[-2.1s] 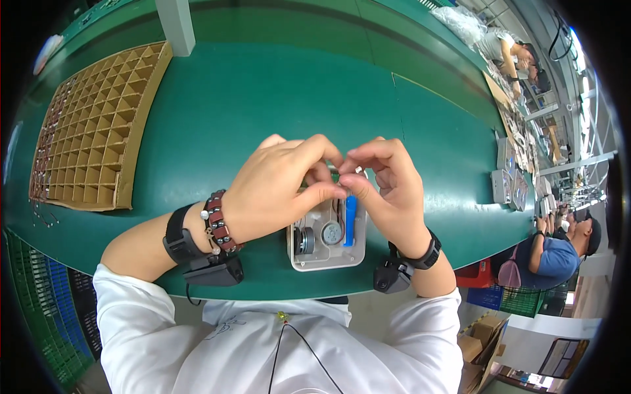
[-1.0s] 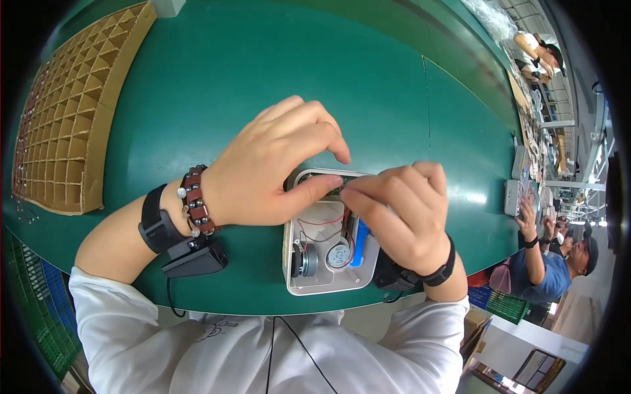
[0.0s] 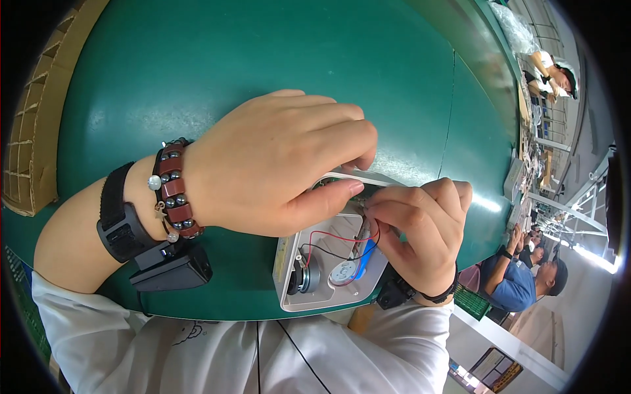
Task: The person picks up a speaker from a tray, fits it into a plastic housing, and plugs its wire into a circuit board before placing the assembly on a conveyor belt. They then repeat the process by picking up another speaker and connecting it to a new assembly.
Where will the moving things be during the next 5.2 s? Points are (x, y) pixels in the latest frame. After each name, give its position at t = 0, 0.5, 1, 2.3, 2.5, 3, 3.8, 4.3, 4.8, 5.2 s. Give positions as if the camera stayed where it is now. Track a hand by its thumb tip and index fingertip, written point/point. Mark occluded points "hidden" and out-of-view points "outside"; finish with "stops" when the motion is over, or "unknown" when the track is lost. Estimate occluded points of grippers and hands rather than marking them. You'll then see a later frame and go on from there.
white plastic housing with electronics: (332, 244) (338, 244) (333, 245) (511, 193) (517, 182) stops
round black speaker with wire: hidden hidden hidden hidden hidden hidden hidden (343, 184) (357, 117) (324, 141)
left hand: (331, 182)/(349, 164) (331, 181)/(349, 168) (332, 171)/(339, 170) (179, 281)/(173, 269) unknown
right hand: (374, 220)/(377, 210) (377, 221)/(375, 206) (370, 220)/(356, 200) (478, 230)/(497, 217) (469, 186)/(482, 168) (253, 199)/(241, 198) (277, 154)/(265, 153) (401, 145)/(310, 104) (399, 127)/(373, 86) (314, 164)/(340, 117)

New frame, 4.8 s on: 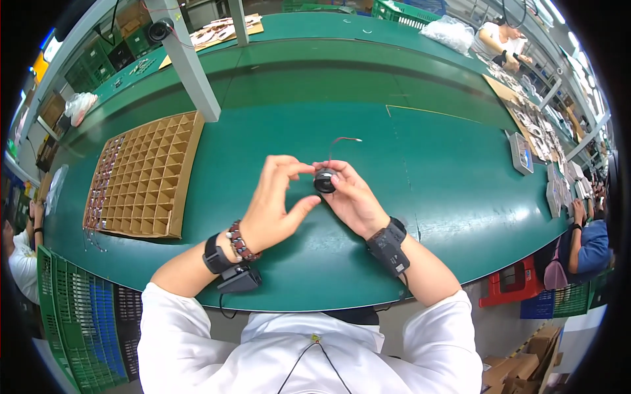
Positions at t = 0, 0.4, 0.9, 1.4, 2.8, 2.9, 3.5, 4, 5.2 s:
round black speaker with wire: (325, 180) (318, 200) (315, 197) (315, 198) (315, 203) (316, 203) (316, 198) (306, 201) (313, 197)
left hand: (315, 203)/(309, 166) (318, 218)/(309, 185) (318, 212)/(307, 183) (315, 210)/(316, 184) (318, 219)/(313, 190) (319, 220)/(312, 191) (316, 210)/(310, 186) (303, 210)/(302, 187) (97, 312)/(32, 208)
right hand: (338, 173)/(325, 163) (312, 208)/(319, 184) (322, 201)/(319, 181) (321, 207)/(320, 187) (319, 202)/(316, 190) (319, 202)/(316, 190) (317, 203)/(318, 186) (305, 211)/(307, 190) (313, 197)/(313, 184)

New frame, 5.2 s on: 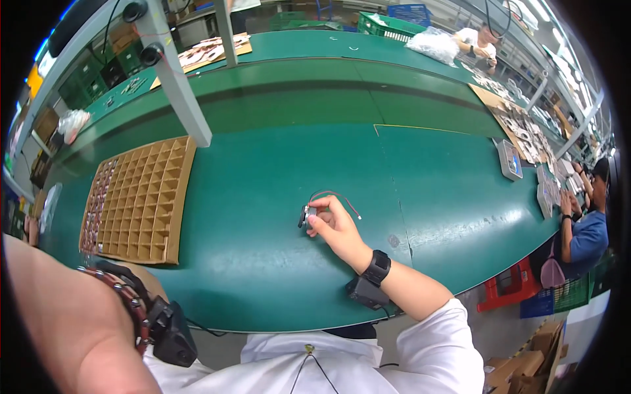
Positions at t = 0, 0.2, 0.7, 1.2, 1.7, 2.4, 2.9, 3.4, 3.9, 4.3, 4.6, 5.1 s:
round black speaker with wire: (308, 217) (306, 208) (307, 226) (306, 225) (304, 210) (329, 200) (324, 208) stops
left hand: (115, 344)/(42, 251) (96, 365)/(22, 275) unknown
right hand: (308, 217)/(307, 204) (307, 213)/(307, 201) (305, 230)/(306, 216) (303, 227)/(305, 211) (306, 214)/(310, 198) (341, 194)/(335, 192) (335, 202)/(328, 200) (336, 201)/(327, 201) unknown

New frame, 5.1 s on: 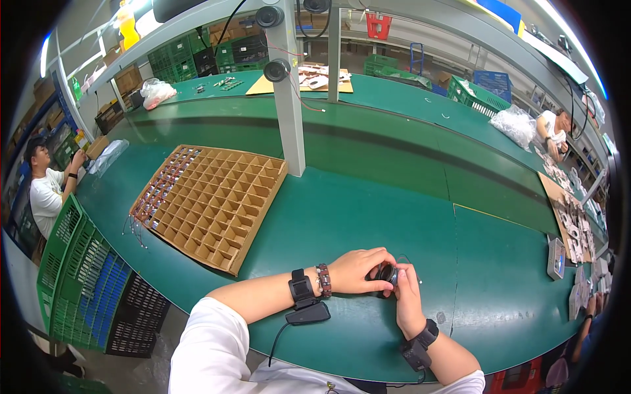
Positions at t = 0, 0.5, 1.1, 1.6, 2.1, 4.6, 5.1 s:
round black speaker with wire: (388, 275) (388, 276) (388, 276) (387, 276) hidden hidden (373, 274)

